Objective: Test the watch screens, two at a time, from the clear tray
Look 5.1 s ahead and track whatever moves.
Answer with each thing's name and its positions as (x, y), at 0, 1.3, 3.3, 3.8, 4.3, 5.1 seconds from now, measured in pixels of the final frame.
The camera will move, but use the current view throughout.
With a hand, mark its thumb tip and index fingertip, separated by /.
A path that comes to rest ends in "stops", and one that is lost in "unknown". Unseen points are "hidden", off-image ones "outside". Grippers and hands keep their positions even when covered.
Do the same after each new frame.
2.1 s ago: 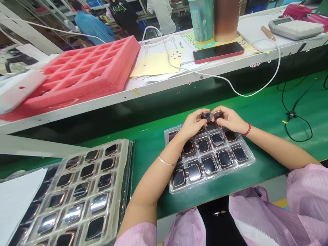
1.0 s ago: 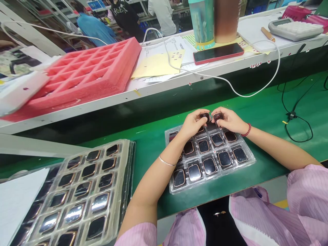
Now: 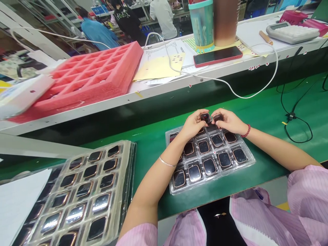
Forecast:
square smartwatch with rose-gold rim: (204, 118) (184, 117) hidden (196, 125) (195, 126) (198, 125)
square smartwatch with rose-gold rim: (218, 118) (213, 142) hidden (213, 121) (212, 123) (209, 122)
left hand: (205, 125)/(208, 113) (190, 136)/(189, 108) unknown
right hand: (216, 125)/(212, 117) (216, 137)/(201, 135) unknown

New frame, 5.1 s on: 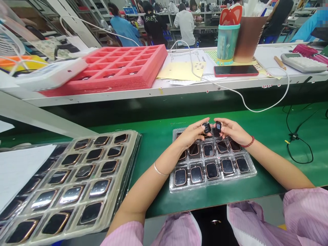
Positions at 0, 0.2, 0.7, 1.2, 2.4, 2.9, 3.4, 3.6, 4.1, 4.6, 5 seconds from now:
square smartwatch with rose-gold rim: (207, 128) (206, 127) (208, 125) (206, 127) (206, 129) (203, 128) (213, 129) (217, 130) (217, 130) (217, 130) hidden
square smartwatch with rose-gold rim: (218, 127) (218, 127) (218, 128) (217, 129) (217, 128) (219, 128) (231, 129) stops
square smartwatch with rose-gold rim: (181, 154) (181, 154) (181, 154) (181, 154) (181, 154) (181, 154) (181, 154) (181, 154) (181, 152) (192, 123) (192, 127)
square smartwatch with rose-gold rim: (193, 149) (193, 149) (193, 149) (193, 149) (193, 149) (193, 149) (193, 149) (193, 149) (193, 149) (194, 150) (204, 140)
left hand: (208, 126)/(209, 118) (208, 127)/(210, 118) (206, 125)/(212, 119) (207, 125)/(209, 119) (208, 128)/(209, 124) (207, 131)/(208, 123) (222, 125)/(224, 127) (211, 128)/(214, 127) (181, 156)/(179, 150) (196, 126)/(198, 121) (195, 127)/(198, 118)
right hand: (219, 129)/(213, 120) (219, 129)/(214, 121) (219, 129)/(214, 121) (219, 130)/(215, 122) (217, 130)/(212, 122) (217, 131)/(212, 123) (229, 123)/(229, 125) (236, 127)/(231, 125) (203, 144)/(200, 144) (196, 150)/(200, 147) (201, 141)/(203, 137)

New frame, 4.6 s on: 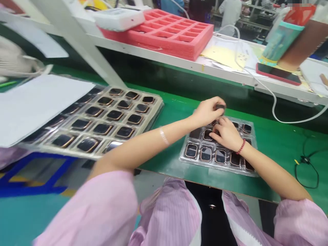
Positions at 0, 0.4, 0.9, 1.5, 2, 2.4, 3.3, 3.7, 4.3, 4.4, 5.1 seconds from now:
square smartwatch with rose-gold rim: (219, 109) (216, 113) (221, 120) (225, 120) (221, 118) (222, 122) stops
square smartwatch with rose-gold rim: (209, 135) (225, 128) (234, 121) (237, 122) (235, 122) (239, 125) (236, 125) stops
left hand: (220, 113)/(224, 110) (218, 114)/(222, 108) (223, 119)/(225, 116) (225, 121)/(228, 116) (223, 119)/(225, 115) (223, 121)/(226, 121) (223, 124)/(226, 121) (224, 124)/(226, 122) (224, 127)/(225, 120) (222, 124)/(225, 120) (224, 118)/(225, 119)
right hand: (209, 136)/(213, 135) (220, 129)/(223, 126) (237, 121)/(229, 116) (238, 123)/(229, 119) (236, 122)/(229, 118) (236, 122)/(232, 122) (232, 126)/(229, 123) (231, 126)/(229, 124) (232, 127)/(230, 121) (232, 126)/(230, 122) (235, 124)/(230, 122)

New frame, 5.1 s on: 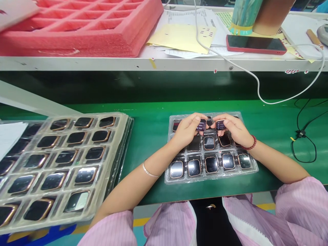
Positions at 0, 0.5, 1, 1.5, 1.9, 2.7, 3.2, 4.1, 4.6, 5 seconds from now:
left hand: (205, 118)/(207, 119) (206, 126)/(207, 116) (207, 125)/(210, 121) (208, 125)/(210, 121) (207, 125)/(210, 121) (207, 127)/(207, 118) (205, 128)/(207, 117) (205, 130)/(207, 116) (205, 128)/(207, 116) (205, 128)/(207, 116)
right hand: (220, 122)/(213, 121) (219, 126)/(214, 118) (218, 126)/(214, 121) (218, 127)/(213, 122) (218, 126)/(214, 122) (219, 127)/(213, 119) (218, 130)/(212, 120) stops

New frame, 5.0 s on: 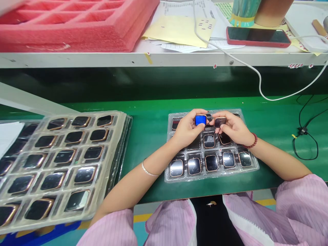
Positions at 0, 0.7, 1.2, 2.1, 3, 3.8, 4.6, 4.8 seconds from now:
left hand: (205, 126)/(207, 114) (208, 121)/(207, 120) (207, 117)/(207, 119) (205, 127)/(209, 116) (207, 122)/(213, 116) (205, 122)/(211, 117) (205, 125)/(207, 115) (206, 128)/(207, 112)
right hand: (219, 128)/(212, 118) (218, 123)/(213, 120) (219, 122)/(216, 123) (218, 128)/(216, 117) (220, 126)/(218, 122) (219, 125)/(216, 116) (219, 127)/(212, 115) (217, 127)/(215, 106)

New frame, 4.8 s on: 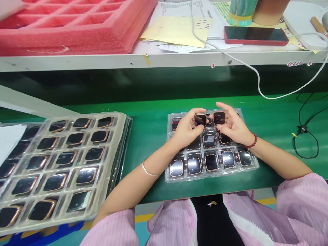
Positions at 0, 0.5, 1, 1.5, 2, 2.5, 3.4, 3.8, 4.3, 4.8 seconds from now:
square smartwatch with rose-gold rim: (200, 120) (201, 116) (193, 108) (204, 121) (205, 122) (205, 123) (203, 124) (203, 122) (203, 121) (220, 226)
square smartwatch with rose-gold rim: (219, 118) (223, 111) (226, 109) (223, 119) (222, 121) stops
left hand: (205, 127)/(206, 112) (208, 124)/(204, 108) (190, 102)/(203, 111) (207, 128)/(210, 113) (207, 128)/(212, 116) (207, 129)/(212, 116) (209, 125)/(211, 119) (207, 126)/(211, 116) (203, 130)/(208, 114) outside/(240, 229)
right hand: (216, 127)/(214, 106) (222, 114)/(216, 107) (230, 103)/(216, 111) (216, 125)/(215, 115) (217, 127)/(214, 118) stops

